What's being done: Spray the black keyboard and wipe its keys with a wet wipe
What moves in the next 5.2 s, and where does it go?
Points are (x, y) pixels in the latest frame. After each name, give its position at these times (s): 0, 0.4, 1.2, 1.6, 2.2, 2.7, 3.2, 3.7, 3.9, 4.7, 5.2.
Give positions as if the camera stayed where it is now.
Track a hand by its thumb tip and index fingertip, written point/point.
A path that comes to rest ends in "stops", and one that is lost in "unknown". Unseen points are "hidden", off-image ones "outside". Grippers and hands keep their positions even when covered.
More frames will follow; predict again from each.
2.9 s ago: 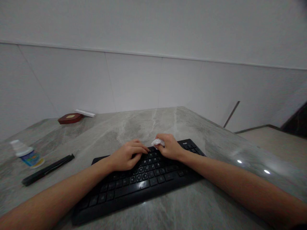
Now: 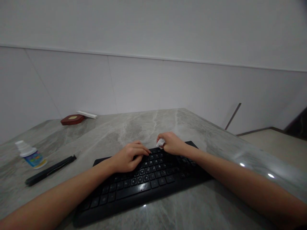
white wet wipe: (161, 143) (166, 142) (164, 147) (161, 148) (158, 141) (158, 147) (158, 148) (157, 150) (158, 150) (155, 153) (156, 150)
right hand: (164, 146)/(157, 145) (169, 143)/(164, 142) (167, 150)/(161, 148) (162, 150)/(158, 150) (155, 146)/(155, 143) (160, 148)/(156, 149) (160, 150)/(158, 150) (160, 152)/(156, 152) (160, 152)/(156, 153) (163, 153)/(153, 155) (159, 151)/(154, 152)

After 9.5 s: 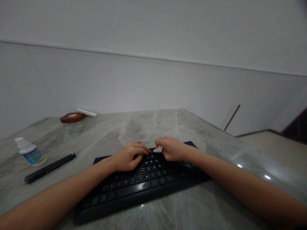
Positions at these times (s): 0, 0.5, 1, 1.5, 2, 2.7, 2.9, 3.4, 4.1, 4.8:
white wet wipe: (158, 149) (159, 143) (162, 144) (161, 145) (160, 146) (163, 143) (165, 143) (164, 143) (159, 144) (165, 141)
right hand: (164, 150)/(156, 150) (161, 146)/(160, 146) (165, 146)/(162, 146) (167, 146)/(161, 148) (165, 147)/(159, 147) (167, 145)/(162, 143) (168, 146)/(164, 144) (167, 147)/(163, 146) (163, 146)/(158, 145) (167, 144)/(164, 143)

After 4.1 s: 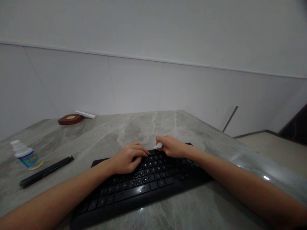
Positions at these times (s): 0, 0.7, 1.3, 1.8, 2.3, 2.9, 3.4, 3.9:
white wet wipe: (158, 146) (164, 143) (164, 146) (165, 144) (167, 145) (159, 152) (164, 153) (165, 148)
right hand: (162, 147)/(157, 147) (166, 146)/(163, 144) (168, 149)/(164, 148) (168, 146)/(166, 146) (170, 147)/(168, 148) (166, 153)/(158, 154) (169, 152)/(162, 154) (165, 150)/(161, 150)

